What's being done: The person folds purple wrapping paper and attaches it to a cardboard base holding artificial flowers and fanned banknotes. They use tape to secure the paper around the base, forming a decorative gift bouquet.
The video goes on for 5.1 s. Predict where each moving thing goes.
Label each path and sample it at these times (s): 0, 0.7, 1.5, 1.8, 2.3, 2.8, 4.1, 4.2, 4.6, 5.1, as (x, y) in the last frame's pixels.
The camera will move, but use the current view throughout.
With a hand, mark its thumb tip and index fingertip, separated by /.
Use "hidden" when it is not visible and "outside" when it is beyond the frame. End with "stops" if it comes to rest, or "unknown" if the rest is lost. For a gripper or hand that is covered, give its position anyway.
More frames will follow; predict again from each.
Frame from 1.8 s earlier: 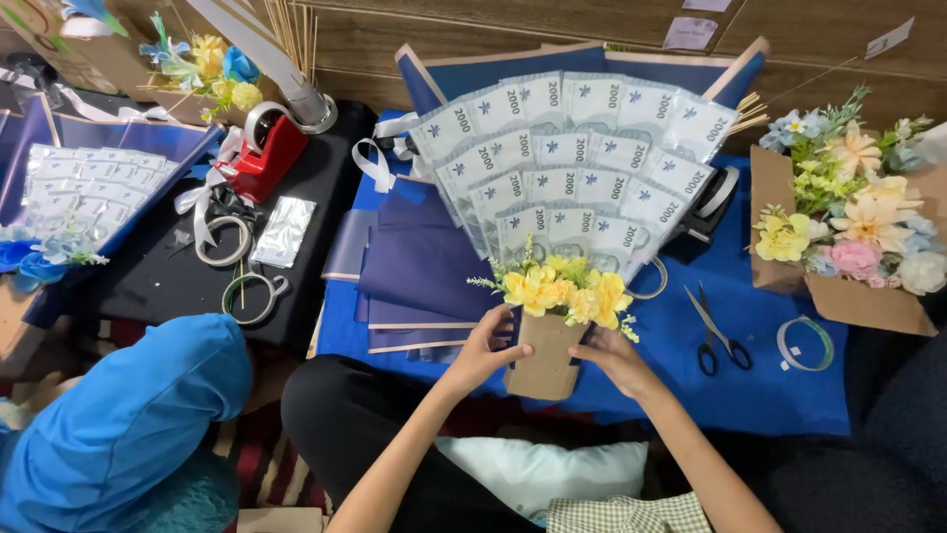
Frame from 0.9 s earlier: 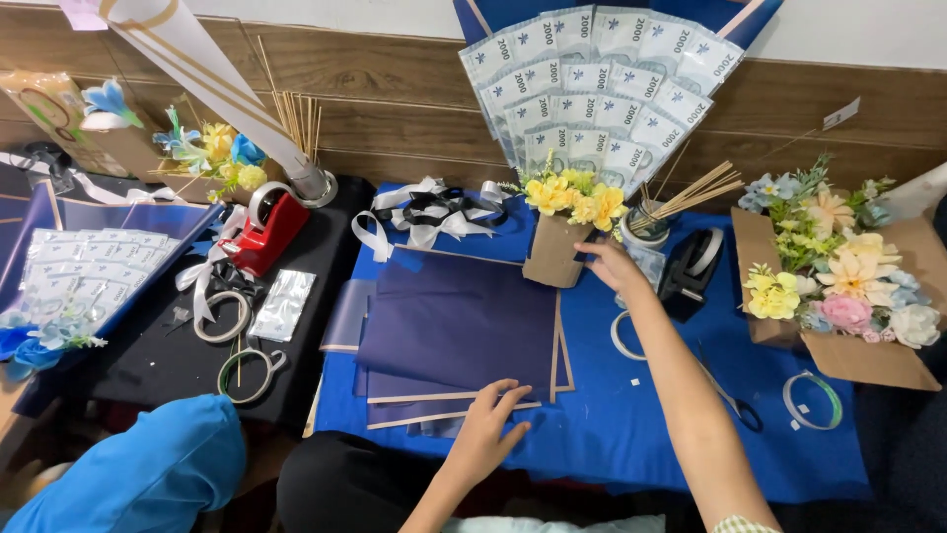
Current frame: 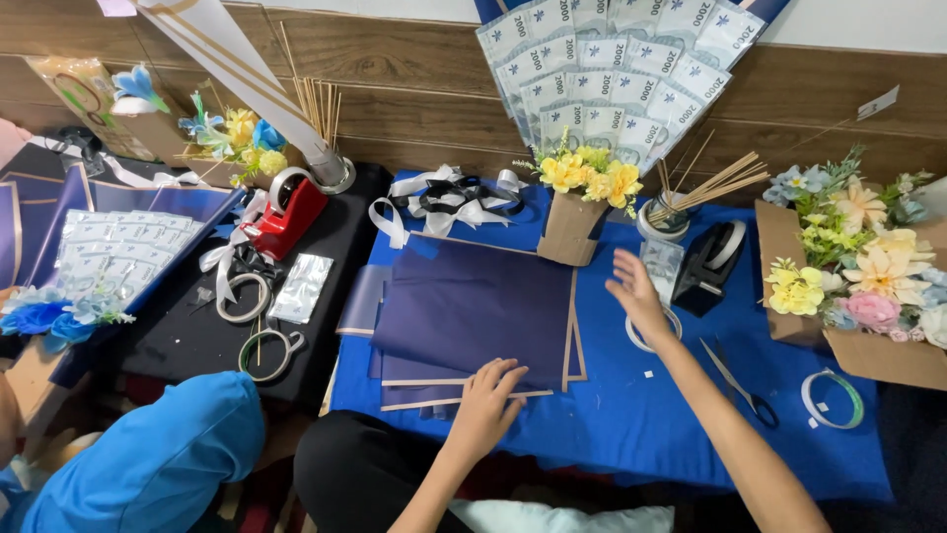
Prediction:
purple wrapping paper sheet: (473, 311) (473, 311) (533, 397) (539, 382) (596, 387) (617, 410) (563, 371) stops
left hand: (520, 398)/(525, 371) (507, 404)/(515, 389) (535, 428)/(519, 377) (480, 399)/(489, 363) (510, 406)/(524, 393) (535, 428)/(554, 414) (488, 358)/(488, 348) (473, 365)/(475, 345) (501, 395)/(486, 361) (527, 396)/(522, 361)
right hand: (608, 279)/(616, 251) (586, 421)/(571, 395) (600, 399)/(594, 402) (652, 374)/(643, 384) (680, 355)/(728, 340) (628, 379)/(621, 376) (581, 431)/(573, 406) (580, 436)/(571, 410) (566, 448)/(555, 419) (558, 448)/(567, 432)

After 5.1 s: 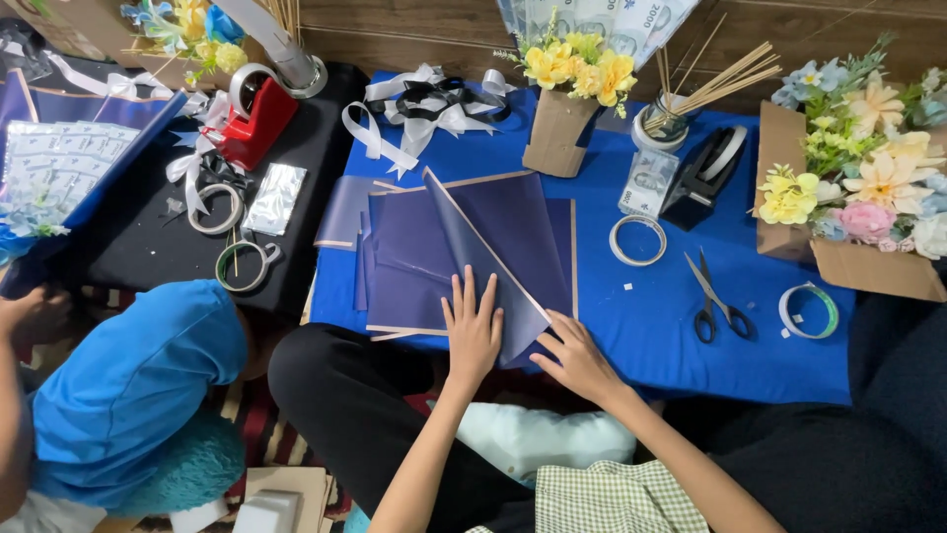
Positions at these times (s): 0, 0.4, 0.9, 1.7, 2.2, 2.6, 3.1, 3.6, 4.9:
left hand: (500, 308)/(495, 274) (507, 311)/(496, 279) (507, 278)/(479, 245) (510, 286)/(481, 246) (511, 287)/(479, 243) stops
right hand: (529, 358)/(538, 343) (541, 341)/(535, 317) (546, 336)/(539, 313) (548, 333)/(543, 309) (548, 335)/(544, 315) (550, 333)/(547, 314) (553, 331)/(548, 315) (554, 330)/(548, 318) (705, 185)/(694, 192)

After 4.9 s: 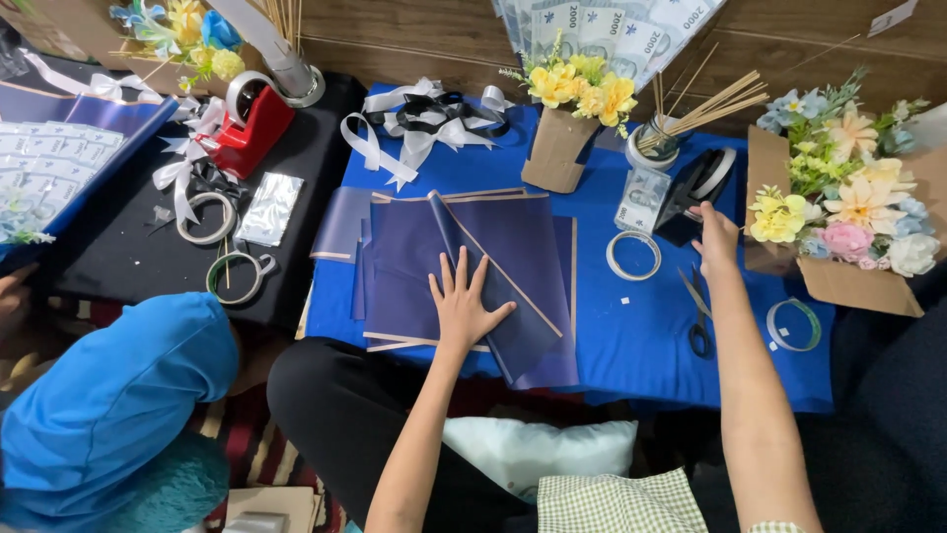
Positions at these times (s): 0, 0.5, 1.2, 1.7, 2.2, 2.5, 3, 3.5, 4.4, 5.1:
right hand: (701, 200)/(690, 207) (558, 303)/(545, 290) (551, 311)/(540, 299) (564, 302)/(540, 300) (550, 311)/(540, 298) (546, 319)/(539, 296) (547, 321)/(534, 304) (548, 322)/(535, 307) (548, 320)/(534, 305) (707, 235)/(730, 217)

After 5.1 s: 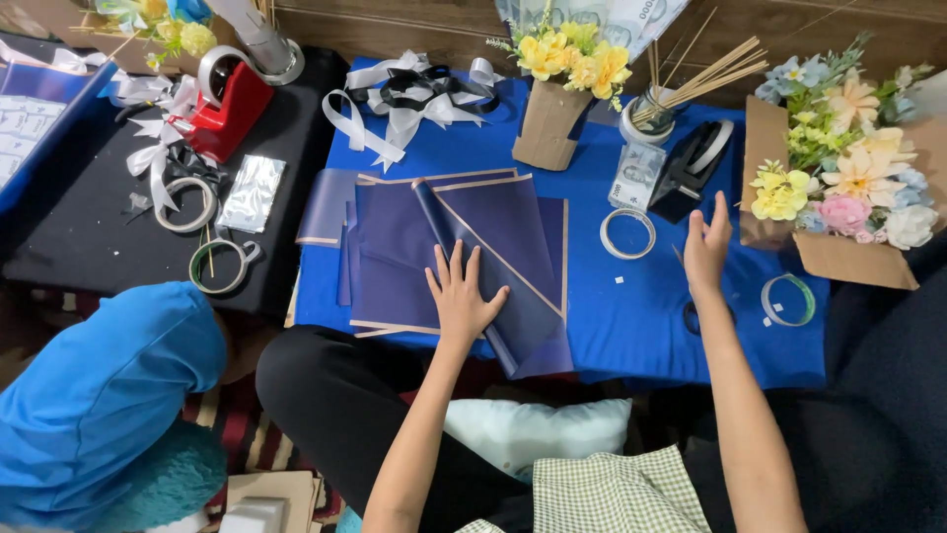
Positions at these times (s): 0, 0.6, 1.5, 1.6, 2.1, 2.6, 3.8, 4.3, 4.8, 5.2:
right hand: (700, 210)/(723, 191) (687, 176)/(690, 180) (679, 194)/(680, 196) (680, 197)/(678, 202) (681, 222)/(679, 223) (547, 271)/(527, 231) (513, 255)/(474, 216) (514, 254)/(483, 210) (509, 262)/(477, 217) (505, 264)/(476, 216)

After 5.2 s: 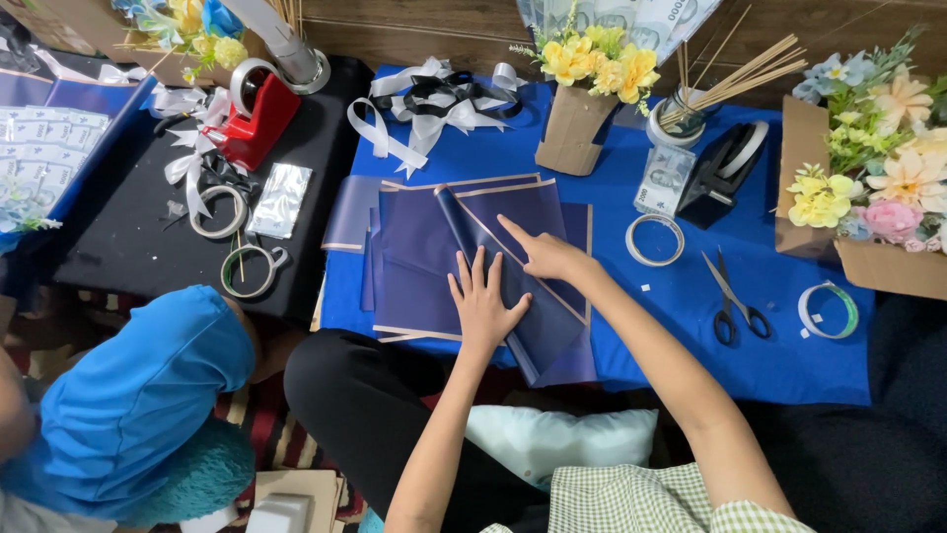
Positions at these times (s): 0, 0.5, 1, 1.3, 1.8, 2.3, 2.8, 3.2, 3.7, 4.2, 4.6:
purple wrapping paper sheet: (522, 272) (522, 272) (523, 272) (523, 273) (518, 278) (514, 273) (493, 271) (421, 260) (420, 269) (446, 270) (449, 266)
purple wrapping paper sheet: (576, 225) (576, 225) (576, 225) (576, 225) (576, 225) (576, 225) (576, 225) (576, 225) (534, 272) (604, 284) (656, 305)
left hand: (529, 296)/(501, 256) (531, 296)/(501, 256) (531, 298)/(502, 256) (531, 298)/(501, 255) (527, 286)/(487, 244) (496, 272)/(451, 241) (474, 275)/(429, 236) (404, 270)/(373, 246) (399, 276)/(380, 255) (420, 275)/(407, 251) (441, 267)/(412, 235)
right hand: (530, 271)/(501, 223) (538, 273)/(522, 219) (532, 275)/(522, 221) (535, 274)/(523, 222) (540, 288)/(535, 277) (531, 297)/(527, 275) (577, 282)/(579, 262) (567, 300)/(600, 276) (587, 291)/(598, 286) (708, 261)/(710, 252) (756, 220)/(748, 208)

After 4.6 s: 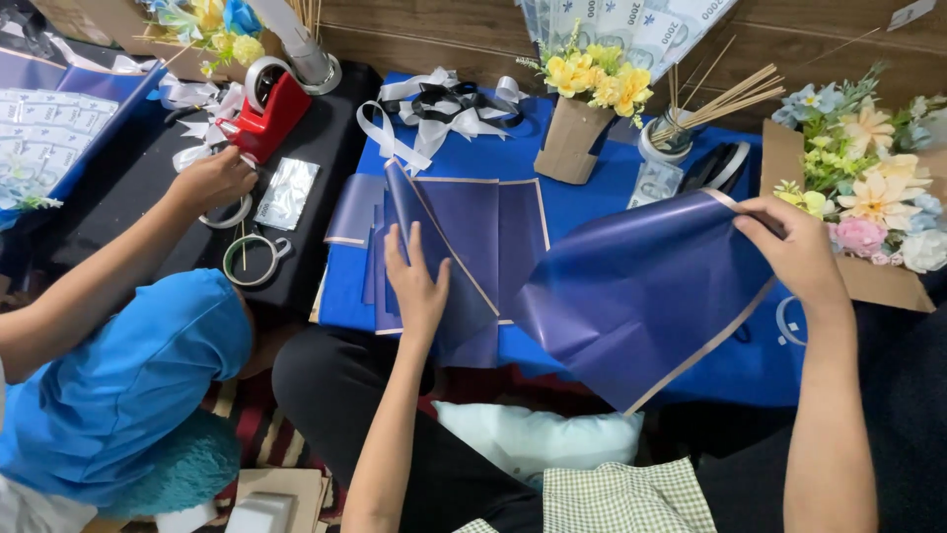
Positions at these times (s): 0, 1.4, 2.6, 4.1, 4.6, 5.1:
purple wrapping paper sheet: (448, 261) (438, 237) stops
purple wrapping paper sheet: (647, 293) (542, 263) (549, 271) stops
left hand: (442, 258)/(416, 225) (478, 315)/(480, 314) (520, 311)/(531, 283) (501, 286)/(519, 266) (506, 288)/(519, 265) (509, 288)/(520, 264)
right hand: (739, 220)/(731, 209) (640, 314)/(639, 306) (566, 349)/(567, 313) (535, 349)/(532, 323) (536, 349)/(537, 319) (529, 350)/(529, 318)

